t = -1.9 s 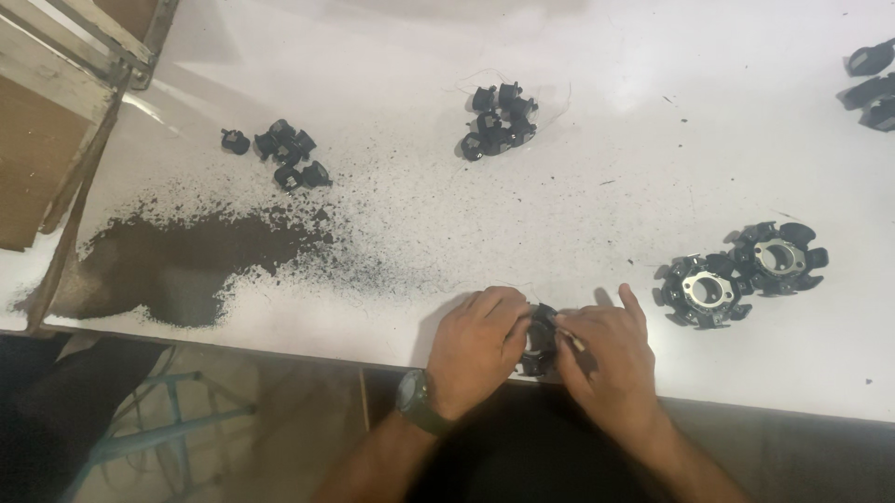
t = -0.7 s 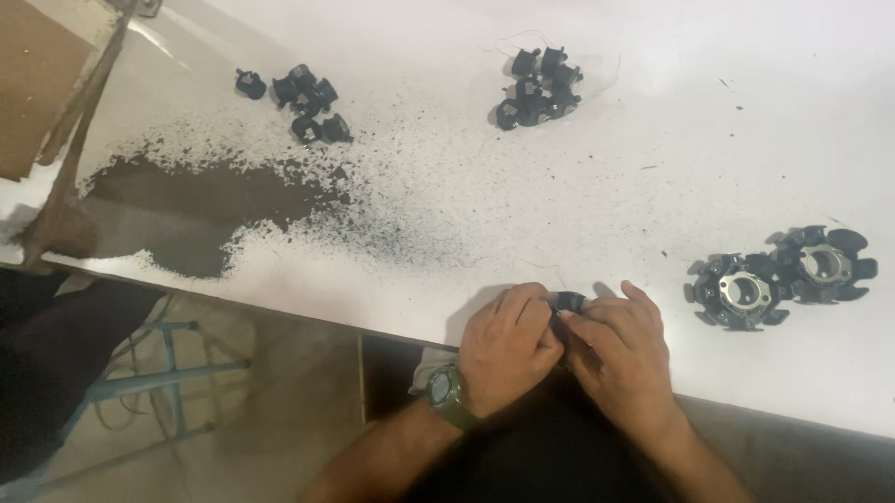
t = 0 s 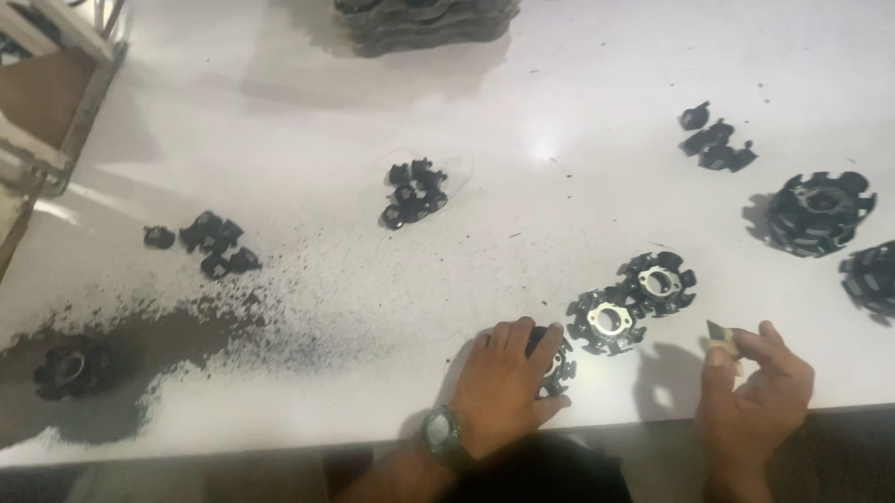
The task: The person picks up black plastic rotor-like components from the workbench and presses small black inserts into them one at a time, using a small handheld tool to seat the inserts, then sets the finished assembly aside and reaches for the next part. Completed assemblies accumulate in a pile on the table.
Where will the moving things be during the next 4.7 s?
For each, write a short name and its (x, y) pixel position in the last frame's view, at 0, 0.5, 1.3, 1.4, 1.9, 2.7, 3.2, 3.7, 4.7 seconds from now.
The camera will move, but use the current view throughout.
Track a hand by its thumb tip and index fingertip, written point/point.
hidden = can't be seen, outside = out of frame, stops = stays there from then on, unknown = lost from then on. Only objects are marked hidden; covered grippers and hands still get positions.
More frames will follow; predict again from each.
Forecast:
small blade tool with cream handle: (720, 341) (752, 354) (690, 321) (683, 318) (654, 302) (569, 336) (582, 336) (565, 318) (580, 352)
black rotor with metal hub: (543, 363) (620, 325) (729, 249) stops
black rotor with metal hub: (607, 320) (611, 334) (725, 254) stops
black rotor with metal hub: (73, 367) (73, 367) (73, 367) (73, 367) (73, 367) (73, 367) (73, 367) (66, 361) (474, 350)
bunch of small black inserts: (211, 243) (211, 243) (211, 243) (211, 243) (211, 243) (390, 182) (407, 187) stops
left hand: (568, 412)/(556, 322) (627, 364)/(626, 289) (696, 323)/(703, 254) (612, 364)/(621, 314) (302, 362)/(277, 323) (392, 136)/(389, 141) (429, 357)/(416, 309) (84, 356)/outside (468, 391)/(438, 322)
right hand: (716, 355)/(740, 345) (750, 360)/(774, 354) unknown

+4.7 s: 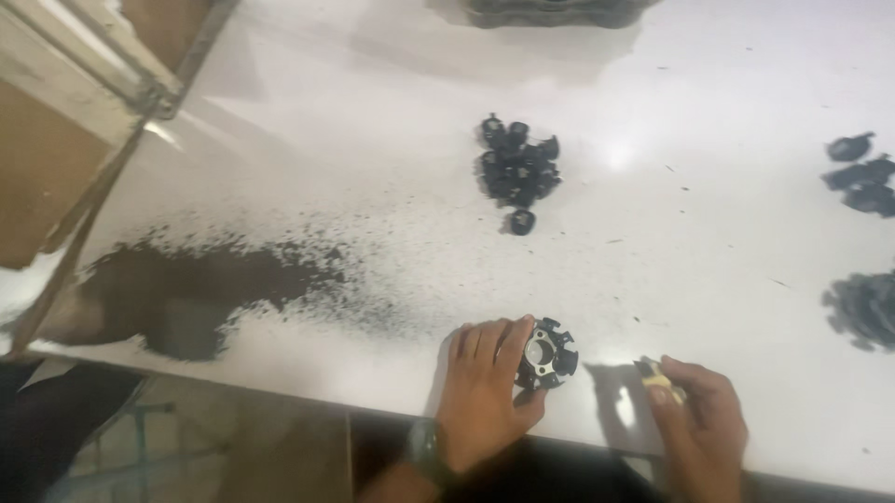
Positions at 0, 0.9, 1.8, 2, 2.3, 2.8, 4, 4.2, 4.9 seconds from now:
small blade tool with cream handle: (659, 380) (606, 391) (606, 422) (604, 426) (606, 424) (604, 419) (611, 404) (612, 405) (603, 410)
black rotor with metal hub: (541, 352) (563, 385) (566, 402) stops
left hand: (538, 395)/(521, 318) (567, 379)/(565, 353) (568, 400)/(565, 387) (568, 399)/(566, 387) (566, 400)/(566, 386) (575, 403)/(571, 393) (566, 390)/(565, 366) (562, 383)/(561, 370) (558, 393)/(558, 382)
right hand: (658, 396)/(666, 375) (600, 396)/(612, 373) (591, 422)/(597, 399) (590, 422)/(598, 399) (593, 419)/(601, 398) (592, 416)/(597, 395) (603, 399)/(611, 383) (601, 399)/(609, 383) (592, 409)/(600, 389)

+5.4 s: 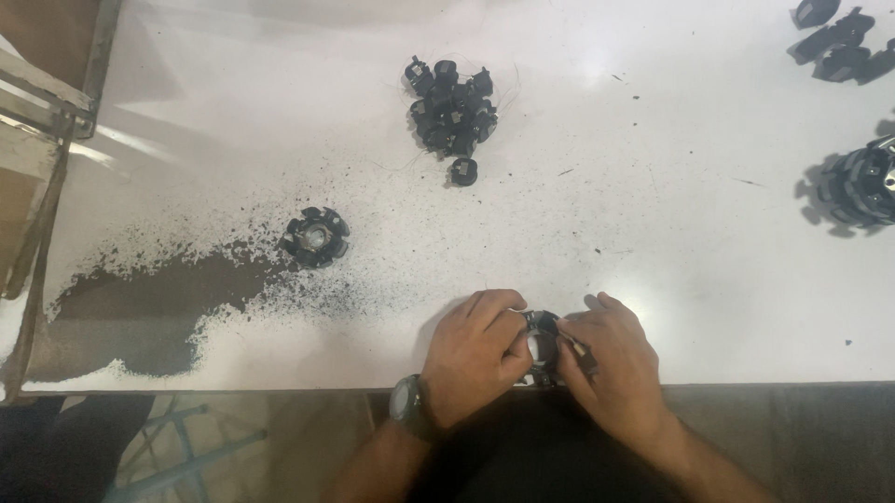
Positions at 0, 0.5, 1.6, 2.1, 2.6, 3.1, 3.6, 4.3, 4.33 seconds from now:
small blade tool with cream handle: (575, 347) (578, 361) (570, 360) (628, 311) (681, 282) (627, 322) (567, 345) (559, 348) (559, 348)
black rotor with metal hub: (534, 347) (537, 348) (533, 348) (591, 310) (697, 229) stops
black rotor with metal hub: (315, 238) (315, 238) (315, 238) (315, 238) (392, 266) (515, 330) (527, 333) (523, 340) (523, 340)
left hand: (521, 335)/(520, 326) (527, 335)/(527, 321) (522, 338)/(521, 327) (408, 279)/(388, 258) (426, 320)/(352, 223) (552, 385)/(508, 295) (528, 337)/(517, 317) (528, 347)/(520, 335) (529, 347)/(521, 336)
right hand: (559, 345)/(564, 321) (562, 352)/(565, 337) (556, 355)/(556, 337) (617, 311)/(619, 293) (679, 297)/(694, 285) (623, 324)/(631, 306) (561, 345)/(564, 325) (549, 348)/(546, 326) (549, 347)/(547, 325)

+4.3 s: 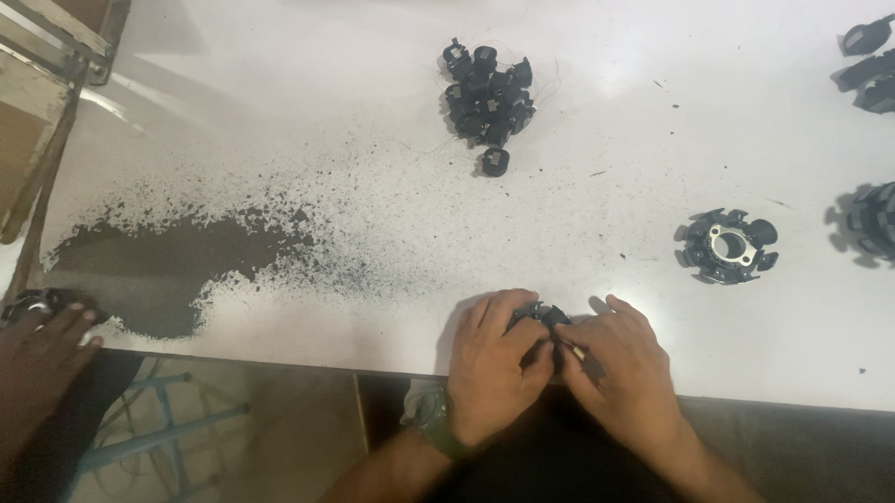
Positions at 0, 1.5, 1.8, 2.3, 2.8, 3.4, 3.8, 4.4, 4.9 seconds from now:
small blade tool with cream handle: (575, 351) (581, 335) (578, 337) (571, 351) (569, 353) (555, 330) (669, 305) (724, 270) (727, 276)
black rotor with metal hub: (540, 340) (535, 336) (535, 336) (537, 346) (540, 345) (548, 342) (639, 305) (688, 271) (689, 277)
black rotor with metal hub: (49, 310) (49, 310) (49, 310) (49, 310) (49, 310) (49, 310) (49, 310) (334, 245) (523, 336)
left hand: (546, 347)/(539, 335) (534, 318)/(534, 302) (526, 337)/(529, 323) (529, 324)/(524, 315) (521, 337)/(521, 323) (529, 337)/(529, 325) (359, 284)/(343, 264) (401, 260)/(330, 179) (559, 360)/(509, 270)
right hand: (564, 349)/(566, 327) (568, 333)/(573, 314) (564, 336)/(569, 314) (558, 351)/(561, 332) (557, 349)/(557, 334) (556, 343)/(555, 327) (655, 302)/(654, 290) (714, 274)/(727, 268) (714, 284)/(731, 275)

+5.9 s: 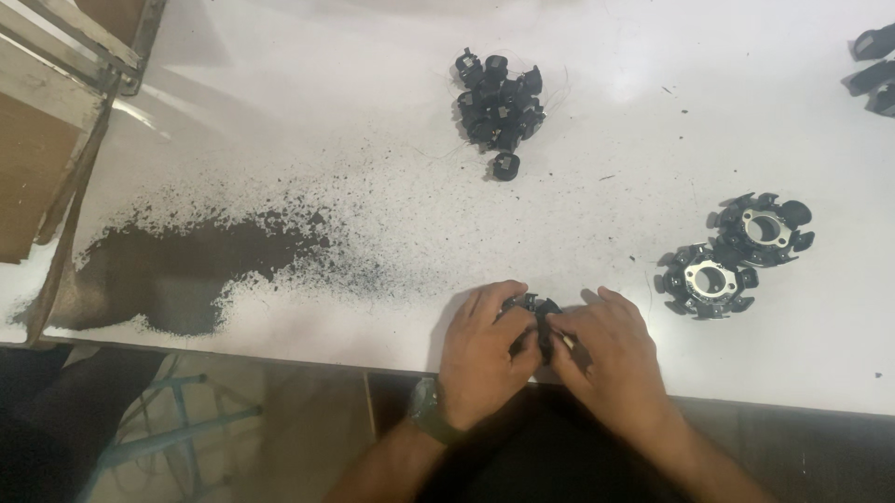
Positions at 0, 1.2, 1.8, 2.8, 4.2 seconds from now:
small blade tool with cream handle: (564, 338) (585, 323) (574, 328) (571, 329) (549, 333)
left hand: (531, 335)/(528, 321) (501, 301)/(490, 283) (516, 326)/(512, 320) (530, 323)/(527, 318) (521, 340)/(517, 323)
right hand: (556, 341)/(556, 318) (574, 329)/(577, 310) (560, 327)/(563, 308) (559, 333)/(560, 312) (550, 349)/(546, 329)

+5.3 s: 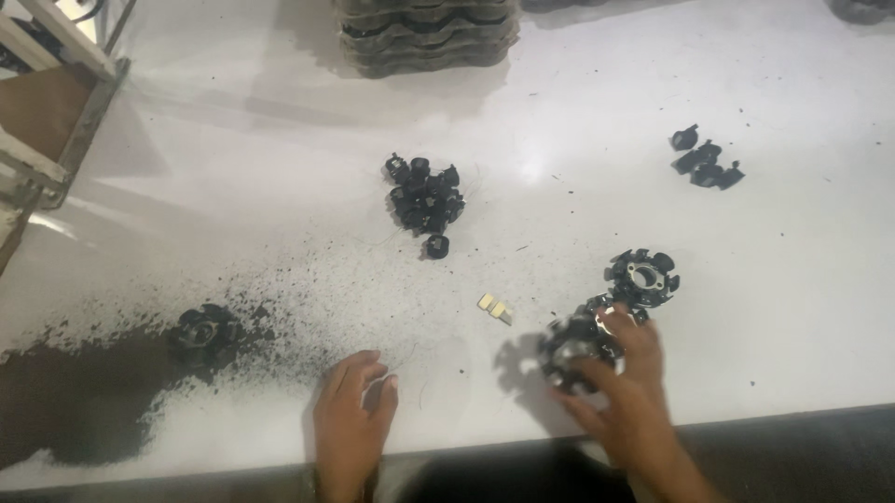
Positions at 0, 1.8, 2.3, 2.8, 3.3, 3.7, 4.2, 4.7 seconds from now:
small blade tool with cream handle: (495, 309) (495, 309) (495, 309) (495, 309) (487, 301) (526, 326) (520, 387) (561, 363)
black rotor with metal hub: (643, 277) (649, 314) outside hidden hidden hidden hidden hidden
black rotor with metal hub: (614, 321) (657, 308) outside hidden hidden hidden hidden hidden
black rotor with metal hub: (578, 354) (673, 301) outside hidden hidden hidden hidden hidden
black rotor with metal hub: (204, 335) (204, 335) (204, 335) (204, 335) (204, 335) (204, 335) (280, 326) (469, 340)
black rotor with metal hub: hidden hidden hidden hidden (128, 350) (128, 350) (218, 332) (407, 296)
right hand: (555, 397)/(568, 364) (620, 351)/(620, 307) (663, 333)/(679, 313) (599, 346)/(604, 325) (494, 311)/(494, 293) (530, 338)/(540, 327) (523, 391)/(525, 377) (571, 368)/(577, 344)

